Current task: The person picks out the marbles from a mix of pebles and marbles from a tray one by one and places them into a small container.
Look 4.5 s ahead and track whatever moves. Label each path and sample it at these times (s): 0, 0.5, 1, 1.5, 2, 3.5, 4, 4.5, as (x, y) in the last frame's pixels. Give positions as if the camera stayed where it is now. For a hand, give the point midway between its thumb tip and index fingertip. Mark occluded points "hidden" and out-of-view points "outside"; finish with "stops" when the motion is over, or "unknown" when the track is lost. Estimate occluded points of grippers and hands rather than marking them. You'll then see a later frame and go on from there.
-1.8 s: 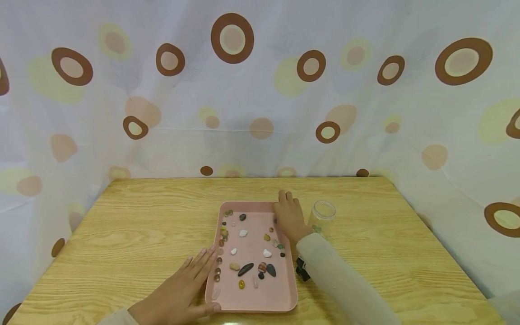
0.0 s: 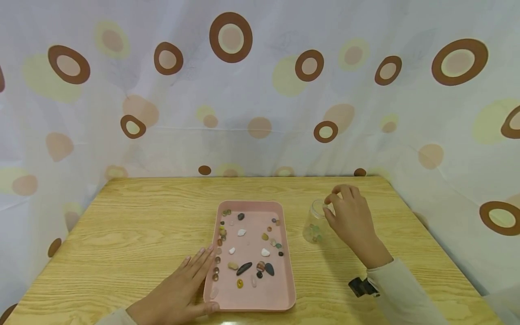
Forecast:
glass marble: (215, 277) (215, 277) (215, 277) (215, 277) (215, 277) hidden hidden (238, 257)
right hand: (328, 205) (328, 206) (328, 206) (320, 207) (266, 237) (222, 274) (223, 273) (246, 255)

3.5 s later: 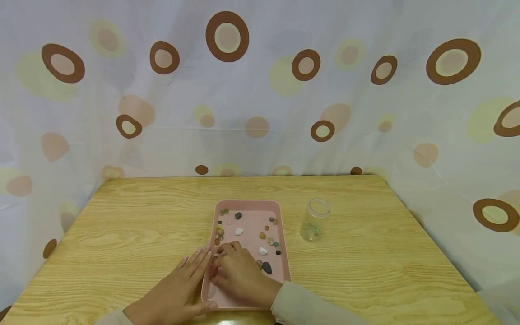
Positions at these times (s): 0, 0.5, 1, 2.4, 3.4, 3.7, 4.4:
glass marble: hidden hidden (235, 257) (325, 207) hidden hidden hidden
right hand: (219, 274) (221, 273) (244, 255) (329, 207) (325, 209) (308, 211) (254, 233)

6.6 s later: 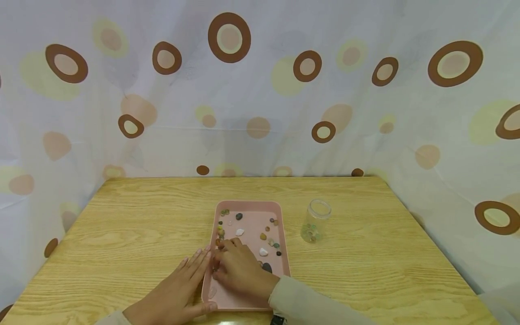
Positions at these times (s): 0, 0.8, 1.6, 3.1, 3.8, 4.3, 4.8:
glass marble: hidden (263, 230) (321, 201) hidden hidden hidden hidden
right hand: (221, 268) (270, 229) (325, 203) (310, 207) (249, 234) (228, 254) (222, 256)

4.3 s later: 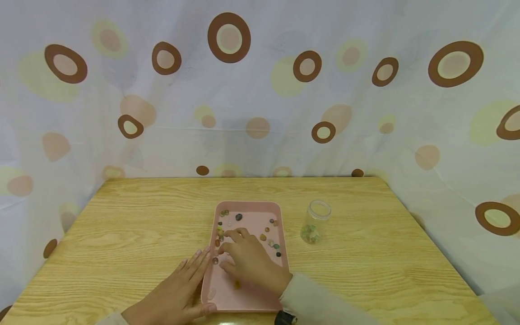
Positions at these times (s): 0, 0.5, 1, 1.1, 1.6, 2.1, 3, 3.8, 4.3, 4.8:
glass marble: (215, 260) hidden hidden hidden hidden (246, 250) (325, 205) hidden hidden hidden
right hand: (228, 255) (221, 257) (220, 254) (221, 256) (225, 263) (255, 248) (328, 206) (328, 208) (327, 207) (302, 203)

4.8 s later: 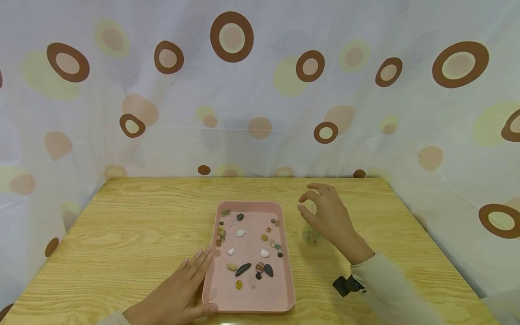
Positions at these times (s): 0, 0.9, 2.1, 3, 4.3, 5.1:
glass marble: (223, 237) (223, 237) (222, 237) (230, 232) (326, 204) hidden
right hand: (304, 204) (237, 223) (229, 237) (237, 230) (329, 205) (328, 208)

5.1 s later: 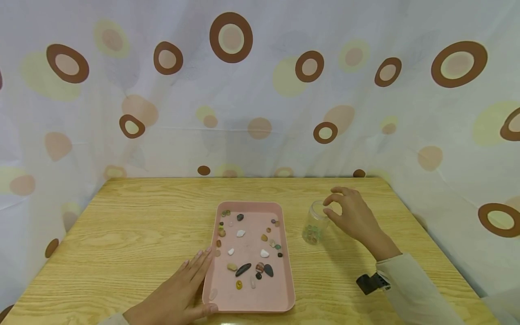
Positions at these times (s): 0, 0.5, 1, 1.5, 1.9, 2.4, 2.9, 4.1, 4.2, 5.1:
yellow-green glass marble: (221, 227) (221, 227) (221, 227) (221, 227) (221, 227) (221, 227) hidden (229, 221) (232, 218) (307, 196)
right hand: (328, 208) (320, 203) (276, 199) (245, 211) (233, 219) (230, 223) (228, 226) (236, 220) (238, 217) (311, 198)

